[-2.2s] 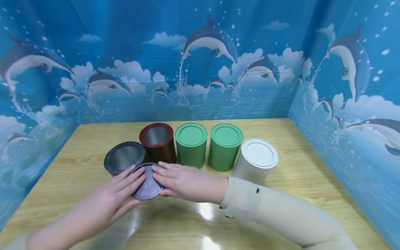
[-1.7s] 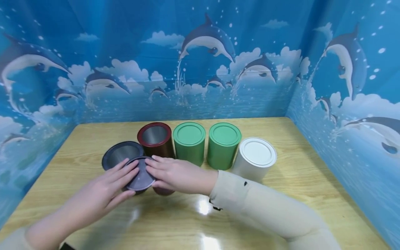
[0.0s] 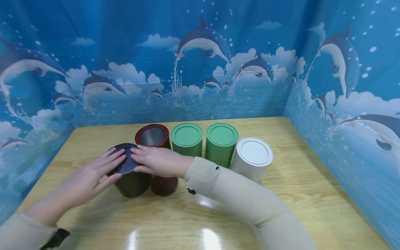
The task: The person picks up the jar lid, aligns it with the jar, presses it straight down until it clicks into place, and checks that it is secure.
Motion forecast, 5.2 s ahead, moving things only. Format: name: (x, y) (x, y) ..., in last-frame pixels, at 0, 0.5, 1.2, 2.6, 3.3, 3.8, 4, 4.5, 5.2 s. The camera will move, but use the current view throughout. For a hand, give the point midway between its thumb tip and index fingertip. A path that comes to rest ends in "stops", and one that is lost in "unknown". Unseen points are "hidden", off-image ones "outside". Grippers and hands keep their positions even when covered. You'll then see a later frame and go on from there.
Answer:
left hand: (125, 166) (124, 164) (120, 162) (123, 161) (125, 161) (122, 170) (118, 181) (123, 181) (119, 159)
right hand: (131, 164) (129, 162) (124, 160) (125, 164) (125, 160) (123, 172) (125, 177) unknown

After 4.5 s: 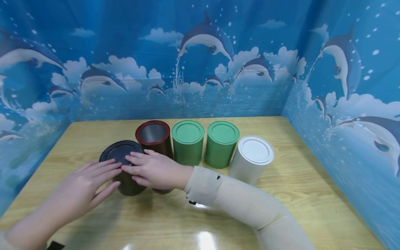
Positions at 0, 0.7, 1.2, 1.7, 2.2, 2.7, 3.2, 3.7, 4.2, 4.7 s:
left hand: (125, 178) (120, 156) (122, 155) (123, 154) (120, 158) (119, 165) (121, 166) (121, 167) (122, 169) (127, 167)

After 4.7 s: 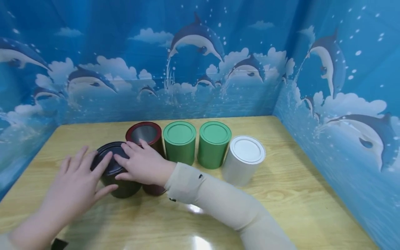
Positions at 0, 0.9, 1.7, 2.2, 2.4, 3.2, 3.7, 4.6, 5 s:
left hand: (116, 170) (116, 170) (118, 166) (115, 171) (109, 175) (136, 188) (150, 194) (164, 207) (159, 194)
right hand: (113, 168) (113, 164) (113, 165) (113, 166) (112, 166) (138, 174) (157, 181) (162, 186) (162, 190)

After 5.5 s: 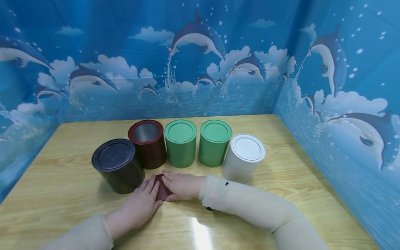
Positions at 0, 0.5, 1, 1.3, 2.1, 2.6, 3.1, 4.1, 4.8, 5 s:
dark red round lid: (160, 187) (160, 184) (160, 181) (160, 177) (159, 172) (155, 163) (152, 152) (147, 134) (145, 129) (145, 130)
left hand: (159, 192) (158, 188) (160, 185) (160, 183) (159, 178) (155, 169) (151, 156) (144, 137) (143, 132) (145, 132)
right hand: (163, 188) (162, 184) (163, 181) (164, 179) (164, 174) (159, 165) (155, 153) (146, 135) stops

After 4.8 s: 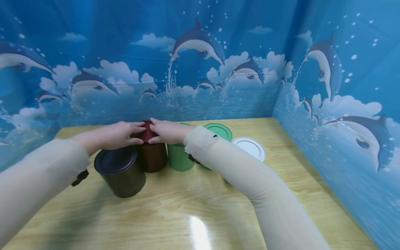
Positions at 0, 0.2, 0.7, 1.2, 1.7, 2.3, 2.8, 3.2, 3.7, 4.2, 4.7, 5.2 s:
left hand: (145, 136) (147, 135) (147, 135) (147, 135) (149, 135) (147, 143) (146, 152) unknown

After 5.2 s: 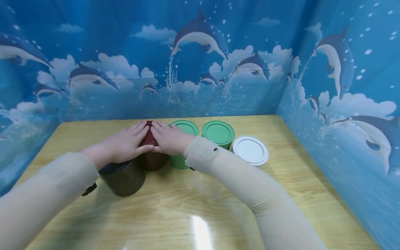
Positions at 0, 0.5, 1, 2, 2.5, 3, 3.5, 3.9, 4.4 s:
left hand: (152, 136) (147, 138) (147, 141) (148, 141) (148, 145) (146, 150) (145, 146) (153, 138) (151, 139)

